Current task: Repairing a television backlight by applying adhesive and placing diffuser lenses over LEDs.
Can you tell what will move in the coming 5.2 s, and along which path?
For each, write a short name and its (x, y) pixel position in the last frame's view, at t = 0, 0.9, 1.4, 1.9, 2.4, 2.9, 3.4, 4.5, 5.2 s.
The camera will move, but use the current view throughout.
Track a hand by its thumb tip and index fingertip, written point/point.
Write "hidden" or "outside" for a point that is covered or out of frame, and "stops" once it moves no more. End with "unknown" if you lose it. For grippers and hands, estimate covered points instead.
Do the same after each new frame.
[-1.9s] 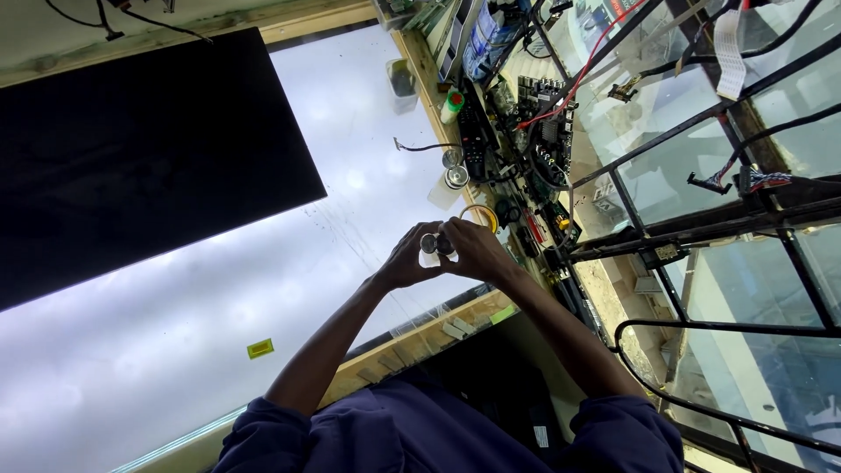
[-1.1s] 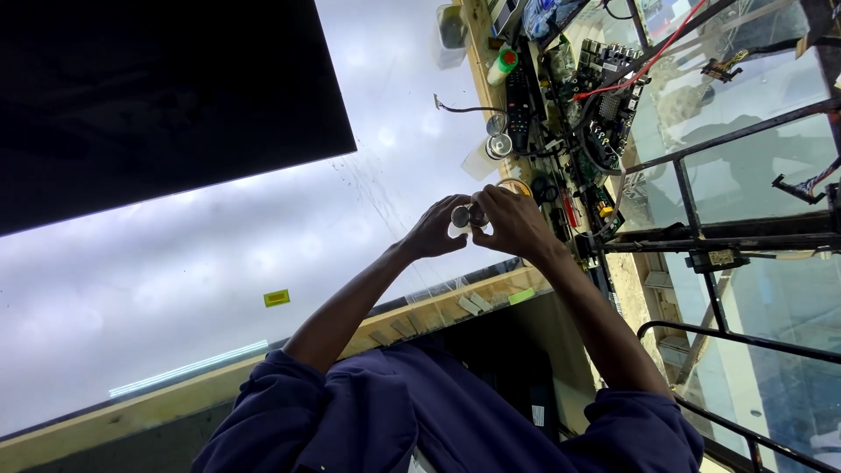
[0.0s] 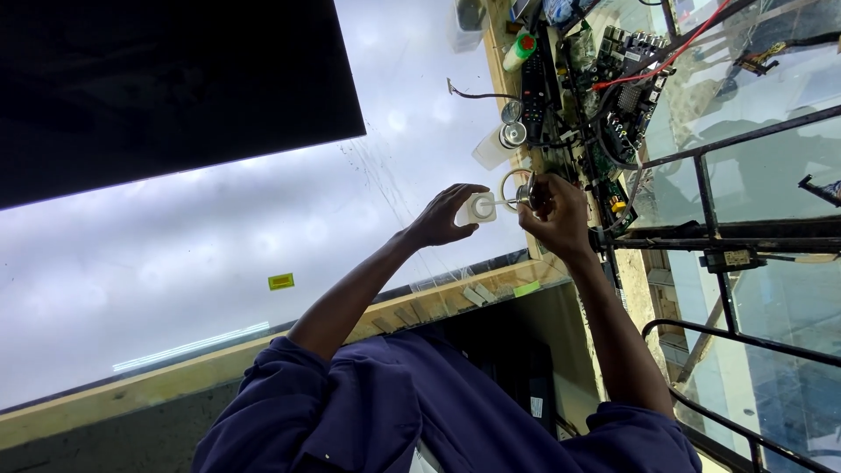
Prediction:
metal pump cap with short tube: (528, 198) (537, 202) (562, 197) (532, 201) (521, 194) hidden hidden (525, 198) (525, 198)
tall translucent plastic bottle: (494, 148) (494, 148) (494, 148) (494, 148) (494, 148) (495, 149) (488, 159) (440, 259) (429, 298)
metal pump cap with long tube: (513, 133) (513, 133) (513, 133) (513, 133) (513, 133) (510, 134) (505, 150) (450, 253) (407, 290)
right hand: (518, 203)/(528, 191) (527, 206)/(536, 202) (567, 197)/(557, 199) (516, 200)/(537, 193) (502, 200)/(541, 186) (488, 159)/(522, 133) (479, 183)/(515, 138) (447, 268)/(462, 233) (401, 311)/(409, 268)

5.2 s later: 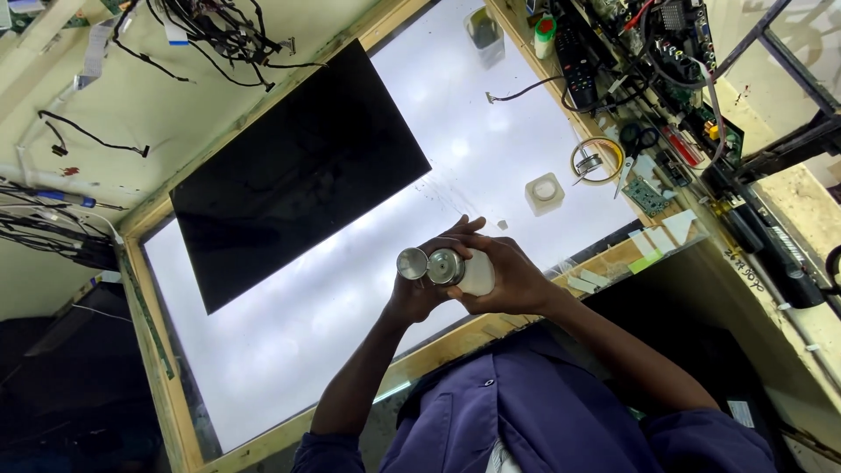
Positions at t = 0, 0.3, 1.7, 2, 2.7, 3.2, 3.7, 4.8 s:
tall translucent plastic bottle: (473, 272) (473, 271) (445, 239) (442, 234) (463, 258) (481, 279) (494, 257) (502, 232)
metal pump cap with long tube: (443, 267) (441, 267) (458, 216) (460, 228) (464, 257) (467, 284) (499, 250) (577, 206)
left hand: (466, 301)/(474, 257) (465, 296)/(467, 257) (464, 238)/(432, 221) (447, 235)/(433, 213) (496, 299)/(493, 243) (496, 315)/(513, 241) (503, 291)/(518, 230) (516, 257)/(513, 218)
right hand: (456, 290)/(454, 253) (455, 291)/(456, 249) (441, 234)/(480, 217) unknown

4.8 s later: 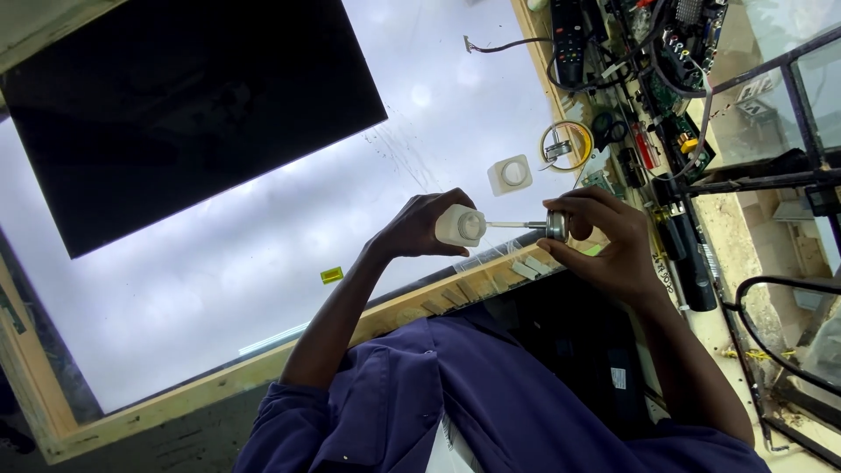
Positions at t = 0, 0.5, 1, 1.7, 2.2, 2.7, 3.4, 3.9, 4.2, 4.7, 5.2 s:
tall translucent plastic bottle: (459, 226) (465, 200) (475, 206) (471, 191) (478, 172) (478, 169) (486, 169) (486, 169) (479, 166) (471, 172) (474, 210)
metal pump cap with long tube: (553, 226) (552, 219) (554, 224) (572, 210) (596, 224) (604, 228) (604, 231) (600, 230) (595, 228) (576, 213) (500, 215)
left hand: (470, 257)/(472, 211) (475, 233)/(475, 186) (487, 237)/(488, 188) (483, 218)/(480, 172) (476, 193)/(482, 153) (453, 179)/(483, 145) (449, 175)/(488, 147) (449, 174)/(487, 148) (451, 175)/(482, 146) (487, 198)/(477, 152) (497, 234)/(491, 185)
right hand: (538, 241)/(542, 206) (540, 226)/(550, 204) (541, 233)/(549, 199) (555, 216)/(571, 189) (584, 225)/(599, 209) (591, 228)/(608, 211) (590, 231)/(607, 214) (588, 230)/(605, 214) (584, 228)/(599, 212) (557, 216)/(577, 196) (492, 229)/(495, 204)

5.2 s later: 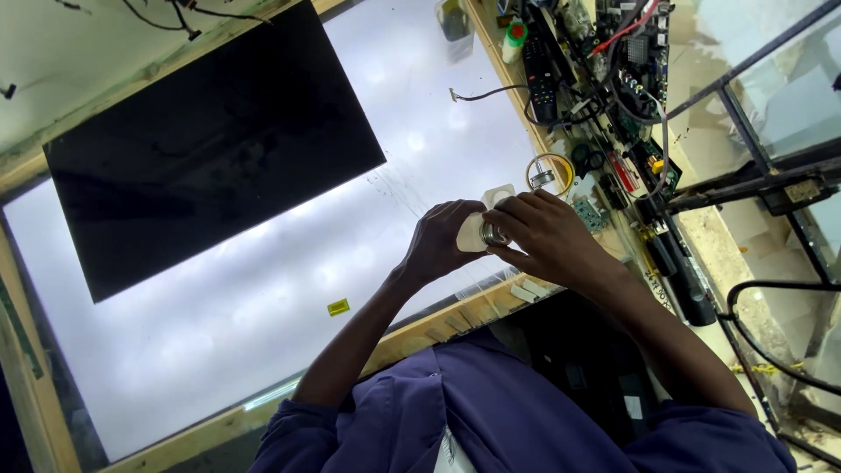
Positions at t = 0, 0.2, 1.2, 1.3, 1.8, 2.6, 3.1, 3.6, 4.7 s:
tall translucent plastic bottle: (472, 233) (467, 239) (476, 246) (479, 243) (468, 248) (455, 265) (471, 253) (464, 251) (456, 241)
metal pump cap with long tube: (494, 233) (484, 240) (494, 243) (492, 241) (484, 244) (476, 262) (488, 250) (488, 243) (468, 233)
left hand: (495, 254)/(486, 210) (487, 262)/(478, 218) (491, 263)/(477, 222) (485, 256)/(474, 220) (480, 272)/(465, 220) (459, 295)/(466, 241) (474, 275)/(468, 227) (474, 277)/(461, 228) (455, 256)/(443, 220)
right hand: (488, 246)/(489, 222) (480, 257)/(481, 227) (493, 258)/(482, 229) (487, 256)/(480, 228) (478, 255)/(472, 229) (481, 269)/(461, 251) (482, 266)/(477, 237) (479, 257)/(481, 232) (463, 247)/(459, 221)

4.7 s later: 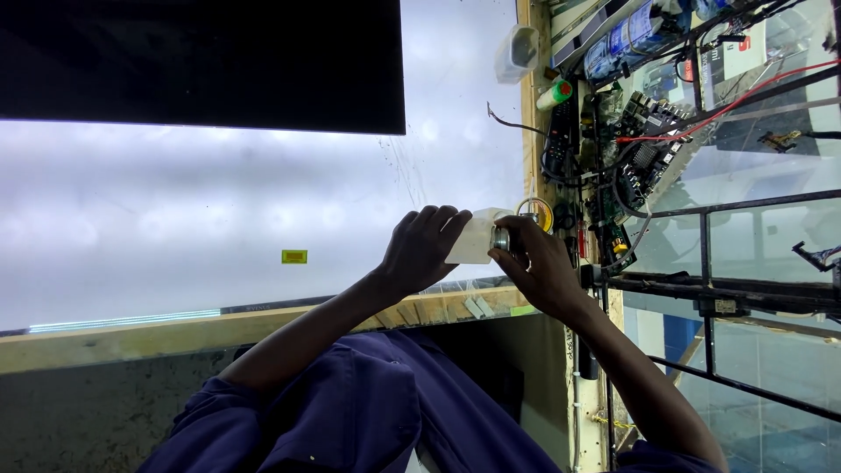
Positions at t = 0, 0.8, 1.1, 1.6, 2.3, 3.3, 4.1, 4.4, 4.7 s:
tall translucent plastic bottle: (468, 242) (467, 276) (467, 276) (467, 274) (474, 272) (479, 248) (469, 243) stops
metal pump cap with long tube: (502, 240) (504, 274) (504, 274) (506, 273) (515, 273) (515, 249) (506, 248) (504, 250) (512, 245)
left hand: (457, 254)/(468, 218) (456, 310)/(477, 275) (455, 306)/(469, 276) (460, 307)/(470, 272) (467, 306)/(479, 272) (470, 233)/(483, 221) (450, 247)/(472, 221) (454, 253)/(474, 226) (458, 235)/(475, 223)
right hand: (492, 251)/(497, 226) (506, 289)/(498, 274) (513, 286)/(501, 272) (499, 294)/(495, 263) (510, 289)/(507, 263) (505, 255)/(511, 242) (496, 281)/(506, 225) (500, 265)/(498, 235) (493, 251)/(499, 247)

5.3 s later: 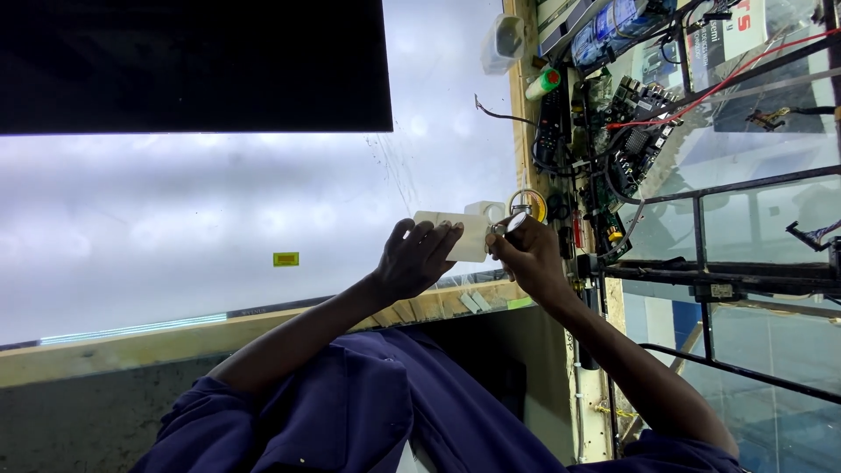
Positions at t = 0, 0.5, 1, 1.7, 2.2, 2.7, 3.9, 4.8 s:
metal pump cap with short tube: (520, 209) (520, 209) (520, 209) (520, 209) (520, 209) (537, 217) (499, 214) (507, 216)
tall translucent plastic bottle: (453, 236) (453, 239) (483, 163) (513, 129) stops
metal pump cap with long tube: (503, 233) (491, 234) (523, 161) (536, 105) (540, 112) stops
left hand: (455, 254)/(459, 228) (447, 256)/(456, 216) (463, 219)/(454, 155) (436, 226)/(440, 204) (468, 232)/(469, 197) (490, 236)/(493, 203) (494, 237)/(493, 205) (501, 222)/(504, 201)
right hand: (488, 238)/(496, 235) (476, 245)/(486, 232) (502, 164)/(520, 156) (520, 107)/(545, 112) (528, 190)/(538, 198) (529, 220)/(547, 216) (501, 230)/(495, 216) (502, 213)/(505, 197)

